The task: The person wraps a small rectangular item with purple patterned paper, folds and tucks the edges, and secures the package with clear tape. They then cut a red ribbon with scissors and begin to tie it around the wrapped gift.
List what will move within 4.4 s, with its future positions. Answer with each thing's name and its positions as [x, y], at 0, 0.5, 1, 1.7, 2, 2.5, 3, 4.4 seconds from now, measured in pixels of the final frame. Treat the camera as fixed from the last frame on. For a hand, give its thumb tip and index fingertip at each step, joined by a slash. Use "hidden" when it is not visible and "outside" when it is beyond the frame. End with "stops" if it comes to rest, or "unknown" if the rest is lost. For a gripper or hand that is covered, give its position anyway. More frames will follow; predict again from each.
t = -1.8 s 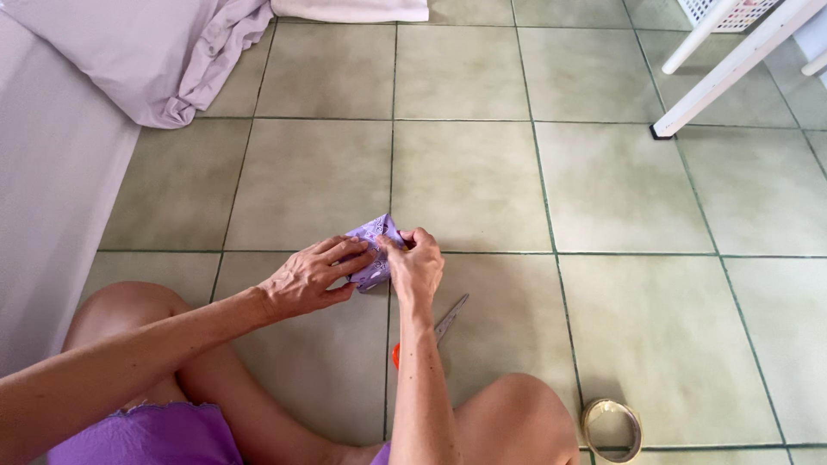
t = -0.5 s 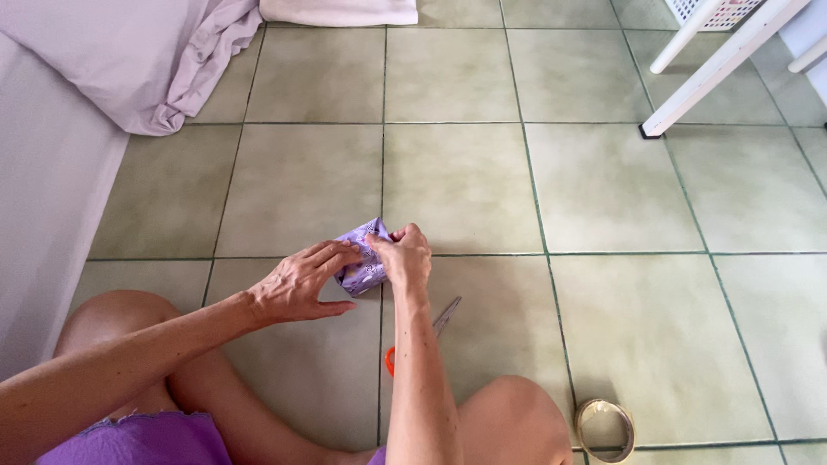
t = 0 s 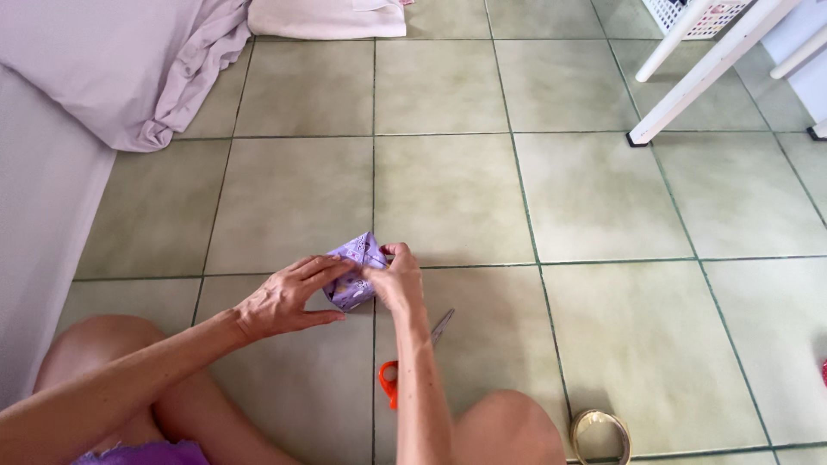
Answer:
small box wrapped in purple patterned paper: [354, 270] [356, 266] [357, 270] [353, 272] [351, 274] [342, 286] [332, 287] [340, 274]
left hand: [342, 320]/[350, 267] [341, 298]/[348, 265] [333, 304]/[347, 264] [328, 257]/[317, 253] [310, 239]/[320, 264] [308, 296]/[317, 221] [288, 321]/[286, 305] [318, 284]/[317, 250]
right hand: [359, 264]/[387, 251] [364, 273]/[386, 266] [365, 264]/[390, 270] [362, 256]/[387, 250] [385, 233]/[383, 248] [348, 315]/[390, 246] [339, 328]/[332, 277] [359, 284]/[374, 283]

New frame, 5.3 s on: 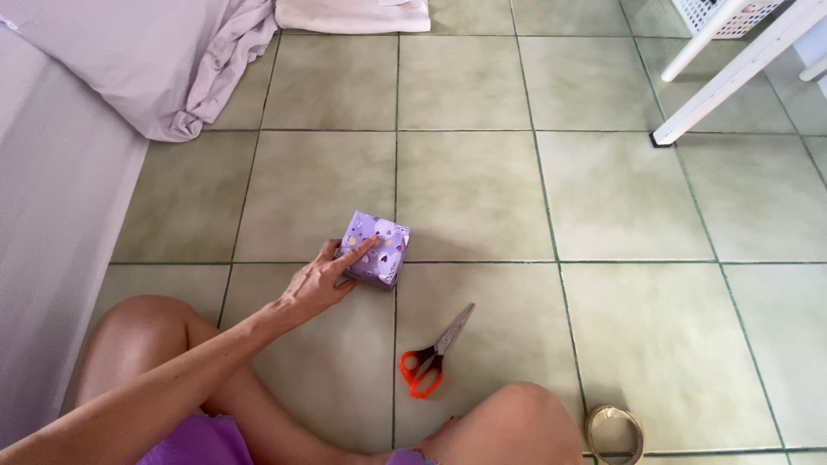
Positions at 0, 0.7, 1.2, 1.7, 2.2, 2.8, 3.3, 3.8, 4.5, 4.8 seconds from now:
small box wrapped in purple patterned paper: [373, 249] [377, 250] [387, 232] stops
translucent plastic bag: hidden hidden [376, 383] [369, 309] [375, 287] [338, 305] [344, 327] [277, 348] [324, 371] [298, 359]
spool of red ribbon: hidden hidden [394, 350] hidden hidden [362, 326] [398, 324] [374, 341] [339, 365] [324, 375]
left hand: [357, 285]/[375, 238] [351, 284]/[371, 238] [315, 276]/[322, 256] [354, 317]/[361, 298] [356, 287]/[357, 262] [335, 286]/[349, 273] [306, 317]/[310, 303] [266, 309]/[262, 316] [271, 377]/[297, 367] [230, 308]/[265, 314]
right hand: [609, 371]/[622, 352] [643, 403]/[664, 385] [406, 387]/[399, 349] [386, 315]/[396, 289] [388, 298]/[387, 285] [365, 318]/[373, 300] [351, 339]/[361, 334] [283, 340]/[303, 321] [400, 338]/[392, 335] [385, 364]/[419, 365]

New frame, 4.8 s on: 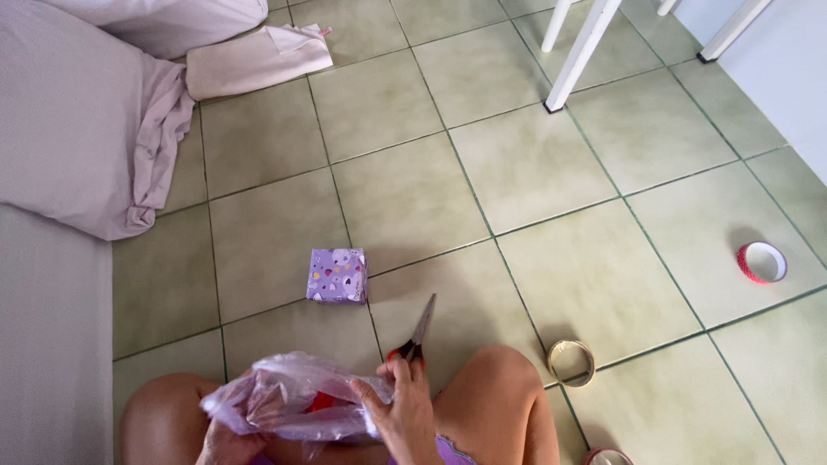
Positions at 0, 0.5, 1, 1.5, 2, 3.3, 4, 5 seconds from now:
translucent plastic bag: [297, 398] [319, 422] [301, 396] [290, 406] [248, 398] outside outside hidden
spool of red ribbon: [320, 403] [320, 427] [313, 411] [294, 433] [303, 349] [404, 339] [344, 351] [402, 298]
left hand: [236, 377]/[264, 372] [267, 448]/[268, 422] [257, 412]/[268, 359] [259, 402]/[267, 363] [217, 388]/[227, 351] [169, 415]/[128, 386] [331, 395]/[310, 345] [265, 352]/[232, 311]
right hand: [355, 382]/[382, 374] [336, 422]/[332, 418] [331, 399]/[328, 390] [314, 442]/[314, 433] [289, 369]/[297, 313] [396, 338]/[405, 306] [331, 335]/[360, 317] [382, 306]/[401, 269]

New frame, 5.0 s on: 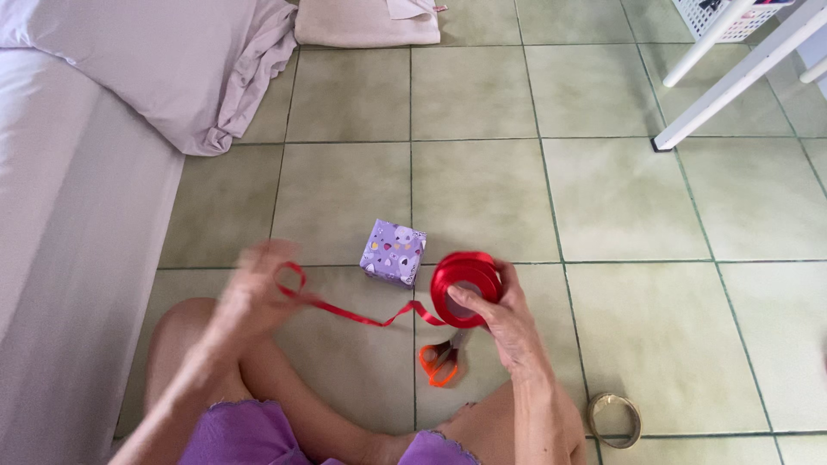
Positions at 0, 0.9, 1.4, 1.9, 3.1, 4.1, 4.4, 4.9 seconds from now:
spool of red ribbon: [467, 289] [483, 296] [507, 314] [518, 294] [518, 303] stops
left hand: [315, 299]/[296, 250] [307, 269]/[315, 268] [239, 219]/[246, 228] [295, 299]/[296, 295] [273, 277]/[272, 293] [339, 327]/[330, 336] [341, 292]/[339, 302] [368, 236]/[374, 243]
right hand: [452, 291]/[474, 261] [489, 301]/[482, 266] [497, 323]/[508, 292] [521, 280]/[521, 289] [519, 333]/[521, 327] [340, 325]/[340, 319] [410, 313]/[397, 316] [442, 253]/[441, 257]

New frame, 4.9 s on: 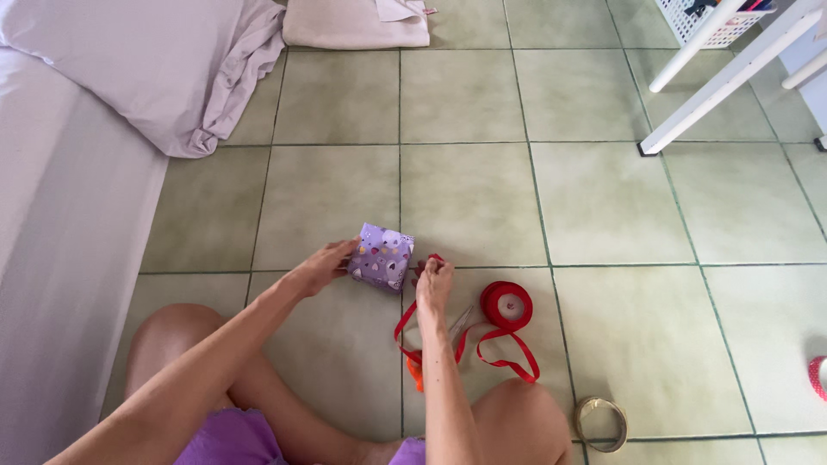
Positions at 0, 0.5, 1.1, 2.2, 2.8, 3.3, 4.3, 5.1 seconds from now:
small box wrapped in purple patterned paper: [381, 257] [389, 268] [395, 272] [365, 282] [366, 284] [366, 284] [370, 282] [378, 273]
left hand: [357, 240]/[363, 247] [369, 278]/[361, 243] [376, 294]/[371, 249] [355, 310]/[361, 268] [483, 379]/[501, 346] [516, 321]/[506, 308] [359, 311]/[350, 242] [353, 293]/[375, 281]
right hand: [432, 257]/[430, 261] [435, 274]/[429, 277] [436, 283]/[427, 284] [483, 311]/[489, 306] [545, 379]/[550, 378] [521, 372]/[536, 383] [410, 322]/[421, 311] [382, 278]/[391, 272]

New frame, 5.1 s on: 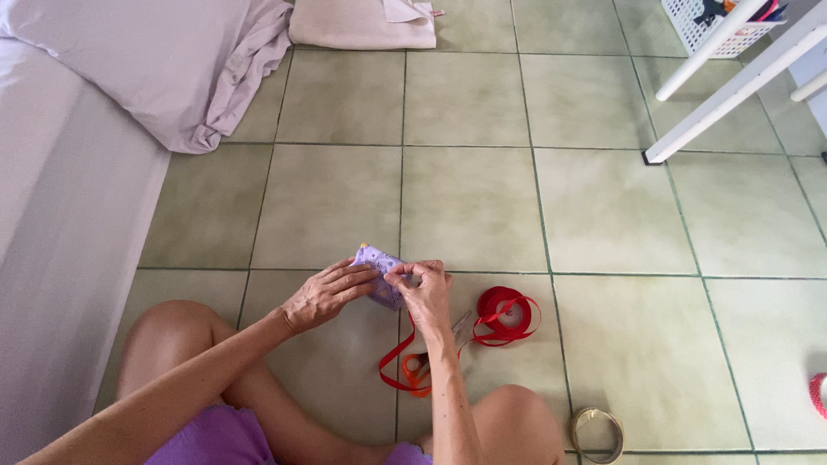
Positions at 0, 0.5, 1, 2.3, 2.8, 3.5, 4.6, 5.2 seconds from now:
small box wrapped in purple patterned paper: [379, 275] [377, 274] [377, 272] [379, 274] [383, 280] [332, 262] [379, 272] [383, 267]
left hand: [353, 294]/[375, 283] [352, 296]/[374, 286] [353, 295]/[381, 286] [350, 300]/[383, 290] [362, 314]/[399, 263] [307, 259]/[322, 250] [369, 283]/[363, 256] [369, 278]/[362, 250]
right hand: [383, 280]/[392, 274] [385, 279]/[395, 272] [386, 283]/[396, 274] [383, 268]/[413, 256] [421, 276]/[417, 254] [389, 307]/[428, 274] [415, 313]/[425, 289] [587, 423]/[599, 416]

